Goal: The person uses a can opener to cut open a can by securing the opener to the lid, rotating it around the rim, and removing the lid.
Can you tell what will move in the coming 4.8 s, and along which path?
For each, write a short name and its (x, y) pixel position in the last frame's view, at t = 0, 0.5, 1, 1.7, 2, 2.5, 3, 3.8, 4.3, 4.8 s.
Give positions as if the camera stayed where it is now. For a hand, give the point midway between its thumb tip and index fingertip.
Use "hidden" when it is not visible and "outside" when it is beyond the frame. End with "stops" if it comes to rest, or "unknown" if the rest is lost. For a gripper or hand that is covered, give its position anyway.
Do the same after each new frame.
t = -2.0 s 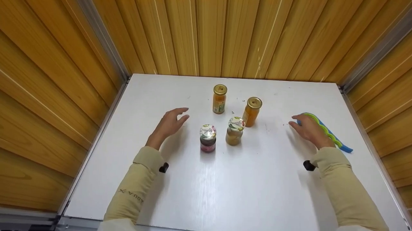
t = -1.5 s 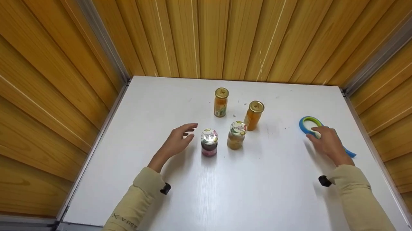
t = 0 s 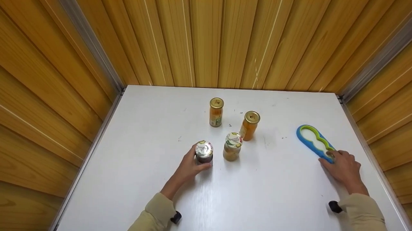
blue and green jar opener: (321, 146) (321, 147) (317, 149) (297, 147) (290, 144) (278, 143) (250, 150) (234, 168) stops
dark jar with pink label: (204, 156) (204, 156) (204, 158) (205, 162) (206, 163) (210, 168) (217, 174) (228, 179) hidden hidden
white patterned jar lid: (204, 149) (204, 149) (204, 151) (205, 155) (206, 157) (210, 162) (218, 167) (231, 168) stops
left hand: (210, 155) (211, 154) (212, 155) (213, 160) (213, 162) (218, 167) (225, 173) (237, 174) stops
right hand: (327, 158) (326, 159) (324, 163) (306, 163) (298, 162) (287, 163) (265, 168) (246, 182) (247, 185) (246, 177)

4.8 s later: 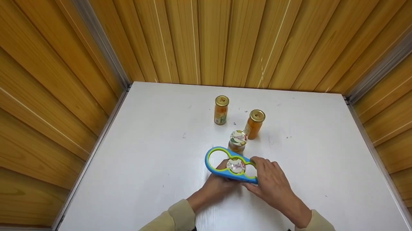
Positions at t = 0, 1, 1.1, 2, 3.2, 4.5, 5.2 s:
blue and green jar opener: (238, 167) (239, 169) (239, 169) (238, 171) (236, 172) (284, 165) (293, 164)
dark jar with pink label: hidden hidden hidden hidden hidden (203, 167) (180, 142)
white patterned jar lid: (236, 166) (237, 168) (237, 168) (236, 171) (234, 172) (281, 164) (291, 163)
left hand: (243, 171) (243, 172) (243, 172) (238, 175) (218, 173) (209, 174) (189, 146)
right hand: (250, 175) (256, 175) (257, 175) (252, 169) (245, 167) (294, 168) (303, 168)

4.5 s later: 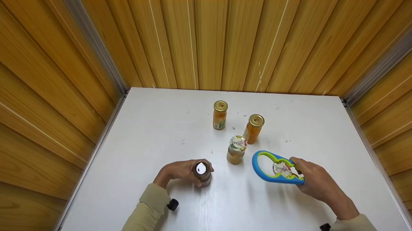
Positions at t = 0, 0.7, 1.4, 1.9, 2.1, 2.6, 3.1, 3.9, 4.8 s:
blue and green jar opener: (285, 170) (293, 168) (299, 165) (301, 165) (301, 166) (301, 166) (303, 164) (300, 164) (286, 163)
dark jar with pink label: (203, 174) (180, 148) (173, 128) (172, 121) (171, 119) (171, 117) (171, 117) (173, 121) (173, 121)
white patterned jar lid: (282, 169) (291, 168) (297, 164) (299, 165) (299, 165) (299, 165) (301, 164) (298, 163) (284, 162)
left hand: (209, 180) (188, 152) (179, 129) (178, 121) (177, 119) (177, 118) (177, 118) (173, 124) (192, 140)
right hand: (295, 173) (304, 173) (310, 171) (312, 171) (312, 171) (312, 171) (314, 172) (311, 170) (297, 169)

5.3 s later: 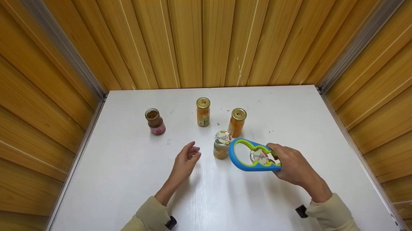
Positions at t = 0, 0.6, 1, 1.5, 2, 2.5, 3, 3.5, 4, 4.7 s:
blue and green jar opener: (261, 157) (250, 163) (243, 168) (237, 173) (235, 176) (234, 177) (233, 179) (234, 179) (242, 176) (256, 171)
white patterned jar lid: (259, 157) (248, 163) (241, 168) (237, 172) (236, 175) (234, 176) (233, 178) (233, 178) (223, 178) (194, 167)
left hand: (201, 149) (224, 158) (233, 163) (236, 168) (237, 173) (237, 175) (237, 175) (237, 175) (231, 177) (201, 164)
right hand: (271, 160) (260, 164) (252, 168) (246, 173) (244, 176) (242, 178) (241, 179) (242, 178) (248, 177) (263, 174)

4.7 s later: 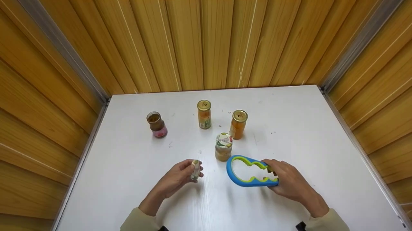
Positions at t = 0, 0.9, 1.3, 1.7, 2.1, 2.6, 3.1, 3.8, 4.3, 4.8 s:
blue and green jar opener: (258, 173) (278, 160) (283, 156) (285, 152) (287, 149) (288, 149) (288, 150) (289, 148) (290, 147) (289, 144)
white patterned jar lid: (195, 170) (161, 149) (154, 150) stops
left hand: (202, 167) (170, 151) (163, 149) (160, 147) (163, 146) (163, 147) (163, 148) (162, 146) (157, 146) (161, 143)
right hand: (265, 176) (289, 166) (295, 162) (299, 158) (301, 156) (302, 157) (302, 158) (301, 156) stops

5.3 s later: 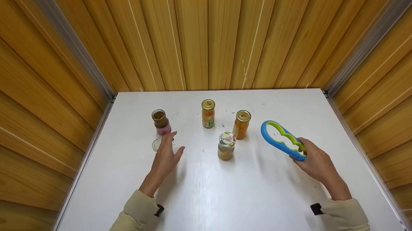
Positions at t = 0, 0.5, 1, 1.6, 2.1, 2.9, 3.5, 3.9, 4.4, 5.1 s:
blue and green jar opener: (288, 143) (280, 140) (268, 138) (251, 139) (241, 139) (231, 139) (228, 139) (228, 142) (227, 151) (228, 164)
pale yellow jar with patterned lid: (226, 146) (226, 146) (226, 146) (226, 146) (226, 147) (227, 144) (227, 143) (228, 145) (226, 153) (227, 166)
left hand: (183, 141) (199, 145) (213, 149) (222, 149) (227, 147) (234, 145) (234, 143) (235, 147) (234, 156) (235, 169)
right hand: (298, 152) (291, 148) (279, 146) (263, 145) (253, 145) (243, 143) (241, 142) (243, 147) (243, 158) (245, 171)

